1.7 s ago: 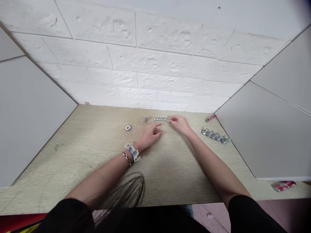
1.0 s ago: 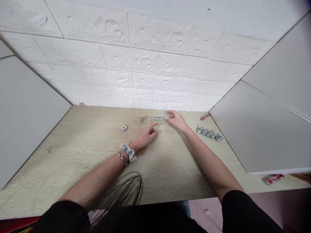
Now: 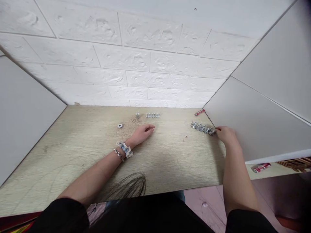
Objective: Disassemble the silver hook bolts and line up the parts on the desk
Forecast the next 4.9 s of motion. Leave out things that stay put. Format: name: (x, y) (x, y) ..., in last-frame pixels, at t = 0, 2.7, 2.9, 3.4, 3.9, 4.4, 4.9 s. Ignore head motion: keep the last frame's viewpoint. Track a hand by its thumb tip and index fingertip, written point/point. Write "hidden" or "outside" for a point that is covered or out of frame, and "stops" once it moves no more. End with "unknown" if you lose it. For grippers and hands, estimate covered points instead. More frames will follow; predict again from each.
silver hook bolt: (213, 131) (169, 109) (151, 124) stops
left hand: (154, 130)/(155, 129) (153, 125)/(155, 124) (156, 126)/(157, 123) (152, 122)/(154, 124) (154, 124)/(151, 121) stops
right hand: (216, 130)/(213, 130) (175, 102)/(170, 109) (154, 121)/(156, 123) (151, 126)/(150, 125) stops

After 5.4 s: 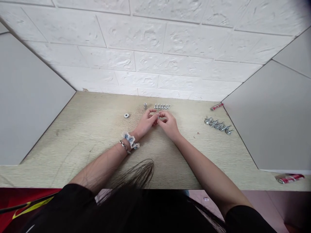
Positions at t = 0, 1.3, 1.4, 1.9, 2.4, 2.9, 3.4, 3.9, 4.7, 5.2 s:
right hand: (157, 119)/(157, 116) (157, 118)/(157, 118) (156, 120)/(155, 117) (158, 119)/(160, 109) (159, 118)/(156, 118) (157, 119)/(155, 117) (157, 120)/(155, 119) (165, 113)/(164, 110) (157, 118)/(155, 116) (158, 117)/(156, 112)

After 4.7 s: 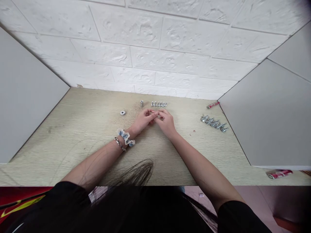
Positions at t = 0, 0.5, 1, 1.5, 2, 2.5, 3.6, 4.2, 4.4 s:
right hand: (153, 116)/(151, 113) (154, 115)/(153, 110) (157, 113)/(153, 111) (157, 114)/(157, 112) (158, 110)/(156, 118) (159, 113)/(157, 114) (157, 115)/(157, 115) (157, 110)/(158, 119) (158, 116)/(161, 110)

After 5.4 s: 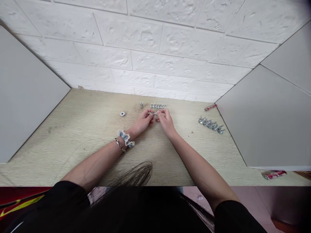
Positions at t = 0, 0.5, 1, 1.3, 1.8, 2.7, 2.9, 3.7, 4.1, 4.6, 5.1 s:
right hand: (157, 113)/(159, 113) (157, 115)/(157, 115) (157, 111)/(158, 121) (157, 111)/(157, 121) (156, 113)/(157, 116) (159, 111)/(156, 118) (157, 111)/(157, 116) (156, 116)/(153, 114) (157, 116)/(153, 114) (155, 116)/(156, 114) (156, 113)/(155, 119)

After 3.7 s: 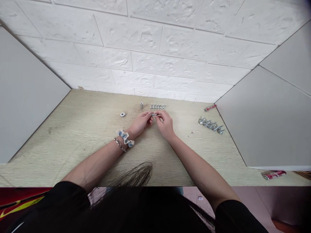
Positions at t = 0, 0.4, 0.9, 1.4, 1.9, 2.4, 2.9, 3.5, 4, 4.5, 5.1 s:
left hand: (153, 113)/(154, 116) (154, 111)/(155, 117) (155, 115)/(154, 114) (157, 117)/(158, 118) (155, 115)/(154, 119) (154, 114)/(153, 115) (157, 119)/(157, 119) (150, 112)/(150, 112) (151, 109)/(152, 110) (155, 112)/(153, 114) (156, 113)/(156, 116)
right hand: (156, 116)/(153, 114) (157, 116)/(153, 114) (155, 116)/(156, 114) (156, 113)/(155, 119) (156, 116)/(154, 114) (156, 116)/(156, 119) (159, 112)/(160, 118) (150, 122)/(147, 122) (150, 122)/(149, 125) (153, 116)/(153, 110) (152, 118)/(149, 111)

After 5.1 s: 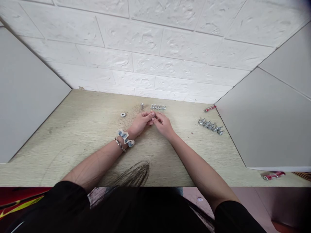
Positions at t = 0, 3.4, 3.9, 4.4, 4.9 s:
silver hook bolt: (154, 116) hidden (143, 116) (145, 118) (145, 119)
stack of silver washers: (123, 115) (123, 109) (160, 115) stops
left hand: (156, 114)/(156, 117) (150, 115)/(149, 117) (144, 111)/(146, 114) (146, 110)/(147, 115) (146, 110)/(148, 115)
right hand: (153, 118)/(149, 112) (125, 113)/(124, 113) (160, 118)/(159, 119) stops

